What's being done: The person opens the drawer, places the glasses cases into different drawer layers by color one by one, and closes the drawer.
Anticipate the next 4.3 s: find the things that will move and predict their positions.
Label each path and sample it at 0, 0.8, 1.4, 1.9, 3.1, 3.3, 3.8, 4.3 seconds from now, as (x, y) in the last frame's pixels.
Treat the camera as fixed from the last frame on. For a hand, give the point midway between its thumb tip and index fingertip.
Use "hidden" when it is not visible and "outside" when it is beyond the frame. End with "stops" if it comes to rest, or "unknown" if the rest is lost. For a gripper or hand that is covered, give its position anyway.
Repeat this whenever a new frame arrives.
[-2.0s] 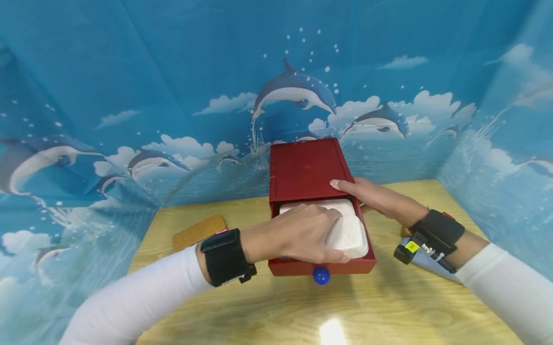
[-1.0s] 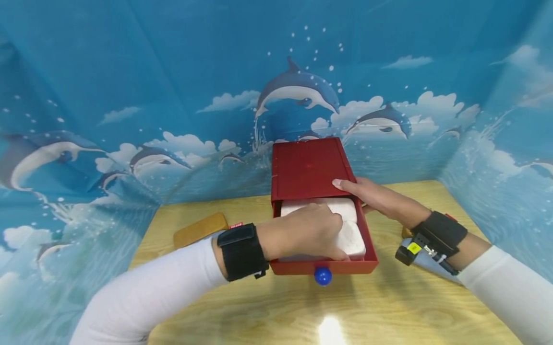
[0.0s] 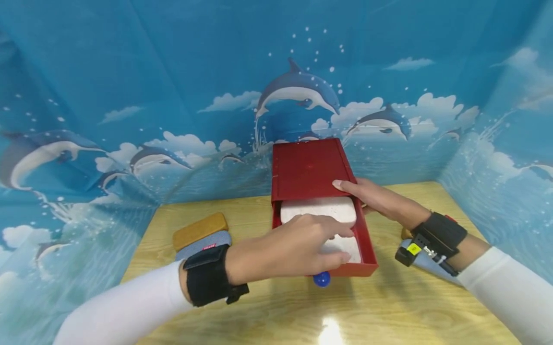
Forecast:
white glasses case: (320, 249) (320, 249) (320, 249) (320, 249) (317, 231) (317, 231) (313, 219) (311, 202)
red drawer with blue knob: (323, 263) (323, 263) (322, 263) (323, 263) (323, 245) (323, 244) (319, 231) (317, 214)
left hand: (350, 250) (326, 333) (332, 289) (333, 287) (330, 266) (330, 264) (324, 250) (320, 227)

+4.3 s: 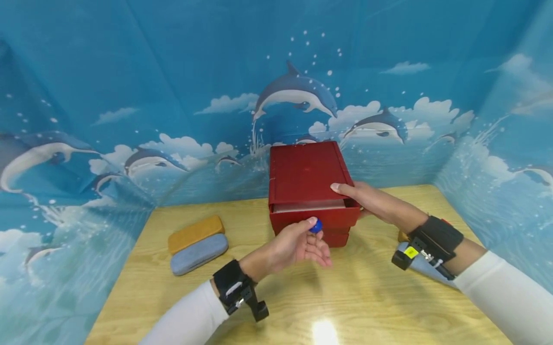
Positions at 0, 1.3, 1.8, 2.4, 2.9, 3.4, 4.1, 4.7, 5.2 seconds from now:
red drawer with blue knob: hidden (313, 227) (313, 227) (313, 228) (313, 228) (314, 233) (314, 241) (316, 248) (317, 253)
left hand: (317, 230) (316, 232) (315, 239) (319, 235) (318, 235) (320, 244) (321, 260) (323, 272) (324, 283)

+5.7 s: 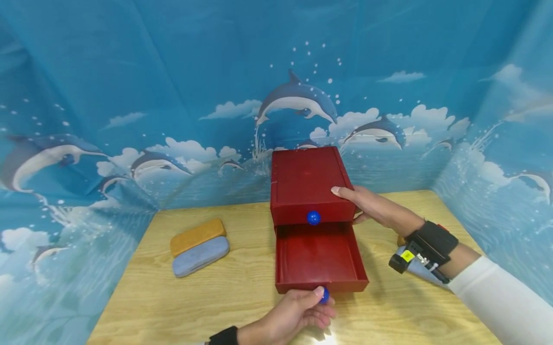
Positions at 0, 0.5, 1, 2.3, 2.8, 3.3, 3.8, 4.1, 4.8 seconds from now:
left hand: (328, 298) (328, 304) (311, 344) (223, 255) (209, 250) (211, 251) (215, 251) (215, 253) (219, 249)

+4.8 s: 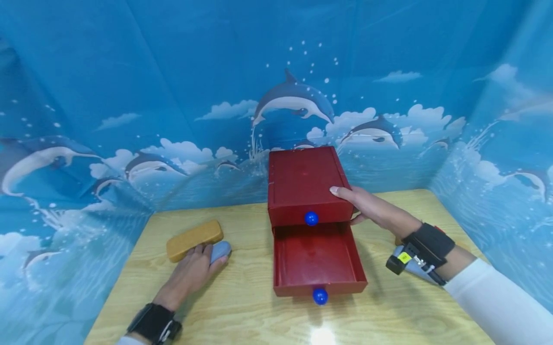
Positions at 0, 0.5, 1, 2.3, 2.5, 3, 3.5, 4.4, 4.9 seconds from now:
blue glasses case: (206, 259) (215, 257) (231, 251) (297, 232) (312, 231) (325, 244) (321, 250) (316, 245) (313, 241)
left hand: (216, 250) (226, 246) (242, 242) (312, 227) (326, 227) (339, 245) (337, 251) (331, 244) (330, 241)

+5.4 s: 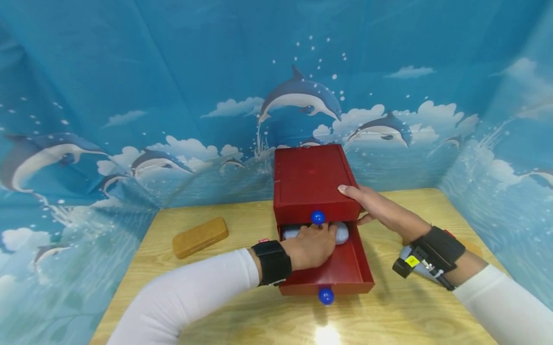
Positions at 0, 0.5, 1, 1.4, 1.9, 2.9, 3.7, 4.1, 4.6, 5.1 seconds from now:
left hand: (330, 239) (334, 239) (340, 248) (346, 250) (307, 188) (291, 180) stops
right hand: (338, 188) (337, 188) (337, 188) (337, 187) (338, 188) (338, 187) (357, 193) (377, 220) (401, 254) (403, 258)

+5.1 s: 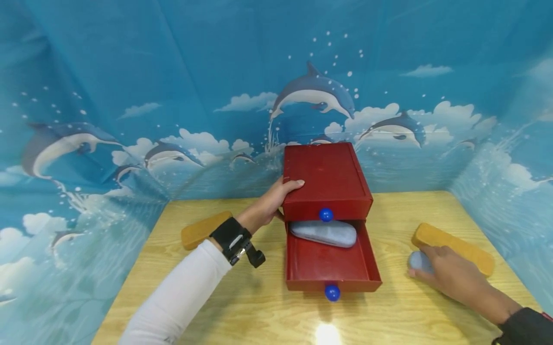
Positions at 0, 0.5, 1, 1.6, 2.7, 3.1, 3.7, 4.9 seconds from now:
blue glasses case: (443, 276) (442, 275) (441, 272) (435, 257) (365, 244) (344, 248) (329, 250) (330, 261)
right hand: (412, 259) (412, 264) (411, 262) (402, 246) (335, 236) (312, 245) (298, 250) (302, 265)

